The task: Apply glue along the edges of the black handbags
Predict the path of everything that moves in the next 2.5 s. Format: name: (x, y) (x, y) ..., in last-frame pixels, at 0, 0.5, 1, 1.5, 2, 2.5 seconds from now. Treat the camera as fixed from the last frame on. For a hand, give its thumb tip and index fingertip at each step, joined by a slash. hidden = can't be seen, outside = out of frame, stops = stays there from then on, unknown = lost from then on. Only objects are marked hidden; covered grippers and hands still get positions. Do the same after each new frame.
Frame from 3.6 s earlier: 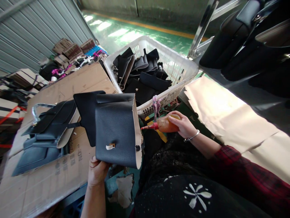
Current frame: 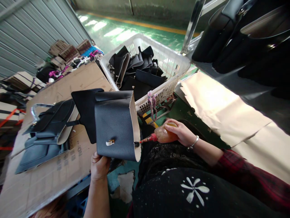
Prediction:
right hand: (164, 126)/(165, 125) (169, 131)/(170, 127) (169, 131)/(170, 127) (167, 132)/(168, 128) (169, 131)/(169, 127) (168, 129)/(169, 126)

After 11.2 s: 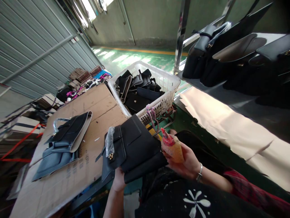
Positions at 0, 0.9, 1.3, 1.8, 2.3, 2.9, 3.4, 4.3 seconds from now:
amber glue bottle with red nozzle: (173, 148) (170, 132) (166, 130) (167, 130) (165, 131) (171, 142) (169, 138) (172, 142)
right hand: (173, 137)/(165, 141) (172, 124)/(173, 126) (166, 124)/(168, 125) (167, 125)/(169, 125) (165, 124)/(167, 126) (170, 135)/(171, 135) (169, 131)/(170, 131) (173, 135)/(174, 135)

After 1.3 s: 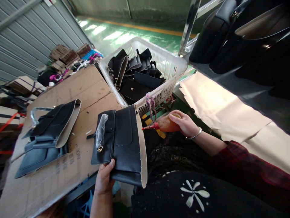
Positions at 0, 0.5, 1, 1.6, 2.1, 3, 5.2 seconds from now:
black handbag with flap and gold clasp: (121, 144) (121, 143) (122, 142) (122, 142) (123, 141) (123, 142) (110, 131)
amber glue bottle with red nozzle: (168, 124) (170, 123) (167, 124) (173, 136) (171, 131) (175, 136) hidden
right hand: (169, 116)/(170, 117) (170, 117)/(172, 117) (167, 117)/(168, 118) (173, 128)/(173, 128) (172, 124)/(172, 124) (177, 129)/(176, 128) unknown

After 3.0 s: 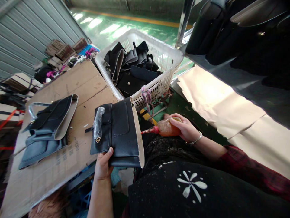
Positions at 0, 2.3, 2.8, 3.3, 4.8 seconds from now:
black handbag with flap and gold clasp: (118, 133) (105, 124) (108, 125) (110, 125) (112, 124)
amber glue bottle with red nozzle: (168, 127) hidden (158, 112) (161, 113) (170, 124)
left hand: (114, 147)/(114, 146) (114, 138)/(107, 127) (117, 142)/(110, 129) (116, 141)/(106, 130) (117, 141)/(109, 135)

